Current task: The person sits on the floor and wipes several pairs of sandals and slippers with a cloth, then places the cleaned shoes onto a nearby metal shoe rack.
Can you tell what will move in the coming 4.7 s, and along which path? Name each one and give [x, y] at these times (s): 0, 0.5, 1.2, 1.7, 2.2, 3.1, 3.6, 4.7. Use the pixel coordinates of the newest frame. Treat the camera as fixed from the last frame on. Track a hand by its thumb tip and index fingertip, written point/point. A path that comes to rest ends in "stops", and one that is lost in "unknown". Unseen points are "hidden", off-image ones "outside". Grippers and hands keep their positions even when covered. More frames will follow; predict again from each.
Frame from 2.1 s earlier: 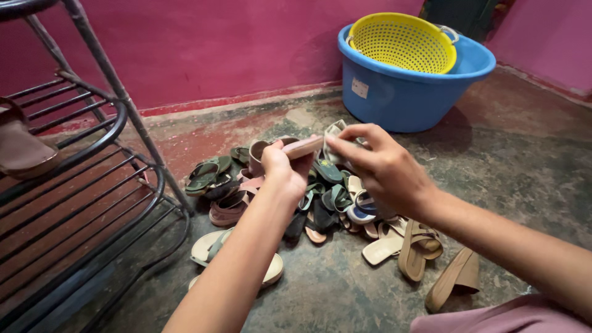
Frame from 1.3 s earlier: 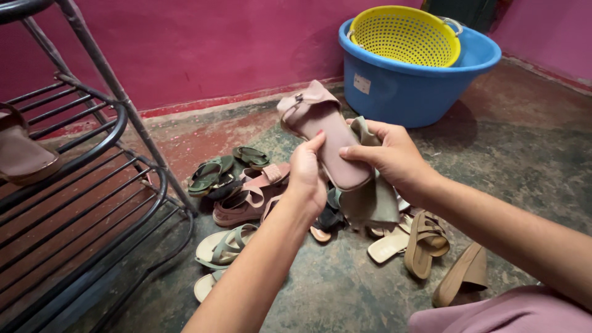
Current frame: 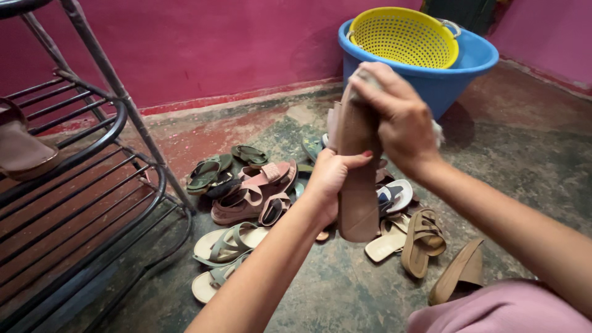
pink slide sandal with bow: [357, 162] [351, 178] [345, 156] [353, 161] [353, 165] [326, 148] [317, 147] [347, 155]
pale green cloth: [427, 130] [426, 134] [379, 106] [436, 139] [434, 140] [402, 143] [408, 167] [433, 133]
left hand: [371, 155]/[375, 143] [362, 155]/[363, 146] [354, 137]/[357, 137] [328, 114]/[366, 136] [329, 121]/[366, 125] [276, 115]/[332, 118] [280, 118]/[323, 116] [311, 115]/[354, 115]
right hand: [387, 102]/[353, 79] [370, 119]/[353, 93] [389, 121]/[378, 93] [374, 128]/[357, 100] [371, 113]/[354, 89] [336, 160]/[315, 155] [337, 173]/[327, 169] [365, 120]/[350, 101]

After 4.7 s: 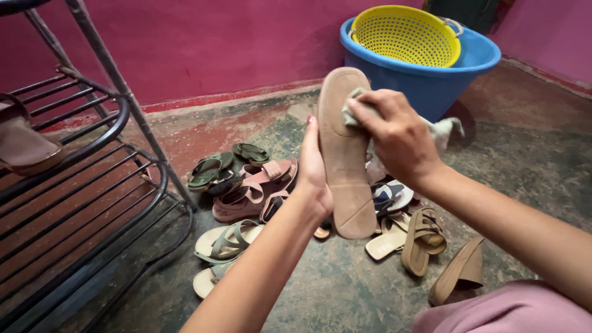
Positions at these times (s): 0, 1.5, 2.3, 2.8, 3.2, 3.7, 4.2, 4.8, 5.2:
pink slide sandal with bow: [347, 154] [273, 143] [279, 145] [288, 165] [312, 178] [265, 163] [269, 120] [172, 51] [155, 101]
pale green cloth: [433, 132] [353, 200] [326, 181] [324, 210] [328, 195] [403, 187] [368, 258] hidden hidden
left hand: [311, 114]/[355, 114] [255, 127]/[262, 129] [266, 127]/[288, 132] [277, 147]/[292, 152] [311, 160]/[323, 164] [274, 152]/[271, 162] [285, 147]/[251, 124] [185, 100]/[137, 31] [66, 126]/[22, 118]
right hand: [365, 119]/[350, 100] [341, 174]/[322, 156] [339, 189]/[306, 175] [349, 212]/[314, 207] [350, 194]/[317, 193] [365, 197]/[363, 195] [324, 121]/[328, 105] [204, 2]/[200, 14] [164, 52]/[174, 65]

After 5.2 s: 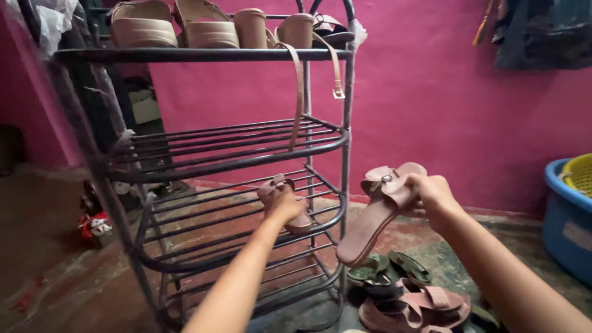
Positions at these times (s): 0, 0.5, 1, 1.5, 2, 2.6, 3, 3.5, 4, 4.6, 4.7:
pink slide sandal with bow: [381, 209] [370, 213] [395, 206] [468, 184] [552, 232] [489, 227] [469, 233] [453, 240] [418, 230] [370, 207] [362, 206]
pink slide sandal with bow: [285, 203] [279, 199] [277, 191] [367, 173] [423, 206] [442, 209] [437, 197] [428, 185] [384, 190] [336, 193] [328, 192]
left hand: [310, 205]/[289, 192] [272, 189]/[250, 188] [264, 172]/[267, 178] [347, 167]/[352, 164] [423, 193]/[397, 208] [407, 172]/[420, 175] [395, 172]/[415, 166] [397, 177]/[430, 179] [388, 176]/[395, 189] [350, 187]/[381, 206] [346, 190]/[374, 207]
right hand: [404, 179]/[403, 187] [400, 183]/[393, 192] [435, 167]/[426, 174] [534, 174]/[524, 171] outside [527, 255]/[552, 248] [514, 260]/[515, 260] [479, 272]/[474, 270] [440, 244]/[424, 243] [365, 234]/[382, 211] [359, 234]/[376, 201]

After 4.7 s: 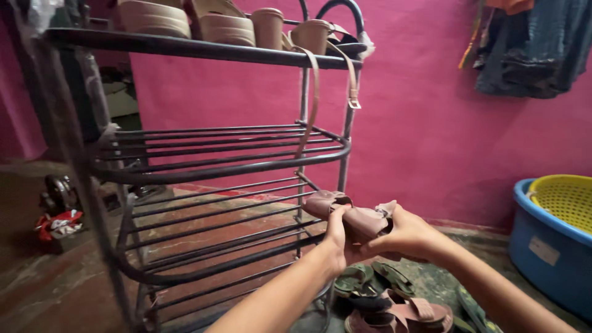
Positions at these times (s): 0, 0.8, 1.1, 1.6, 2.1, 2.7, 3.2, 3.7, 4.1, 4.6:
pink slide sandal with bow: [367, 222] [450, 157] [388, 115] [314, 130] [314, 130] [317, 128] [324, 134] [341, 135] stops
pink slide sandal with bow: [329, 206] [387, 150] [334, 113] [297, 121] [297, 120] [307, 115] [308, 122] [330, 114] stops
beige block-heel sandal with ankle strap: [310, 37] [310, 37] [310, 37] [310, 37] [310, 37] [310, 37] [310, 37] [310, 37] [315, 54] [305, 66]
left hand: [346, 204]/[372, 221] [409, 140]/[429, 165] [355, 105]/[370, 131] [289, 132]/[275, 134] [292, 153]/[282, 155] [291, 153]/[282, 157] [297, 153]/[285, 158] [332, 121]/[321, 100] [372, 3]/[368, 5] [316, 51]/[284, 47]
right hand: [365, 250]/[378, 216] [460, 190]/[466, 159] [393, 142]/[408, 139] [323, 152]/[335, 132] [313, 153]/[331, 122] [310, 148]/[327, 136] [313, 151]/[331, 122] [339, 110]/[330, 95] [401, 10]/[382, 12] [400, 81]/[417, 57]

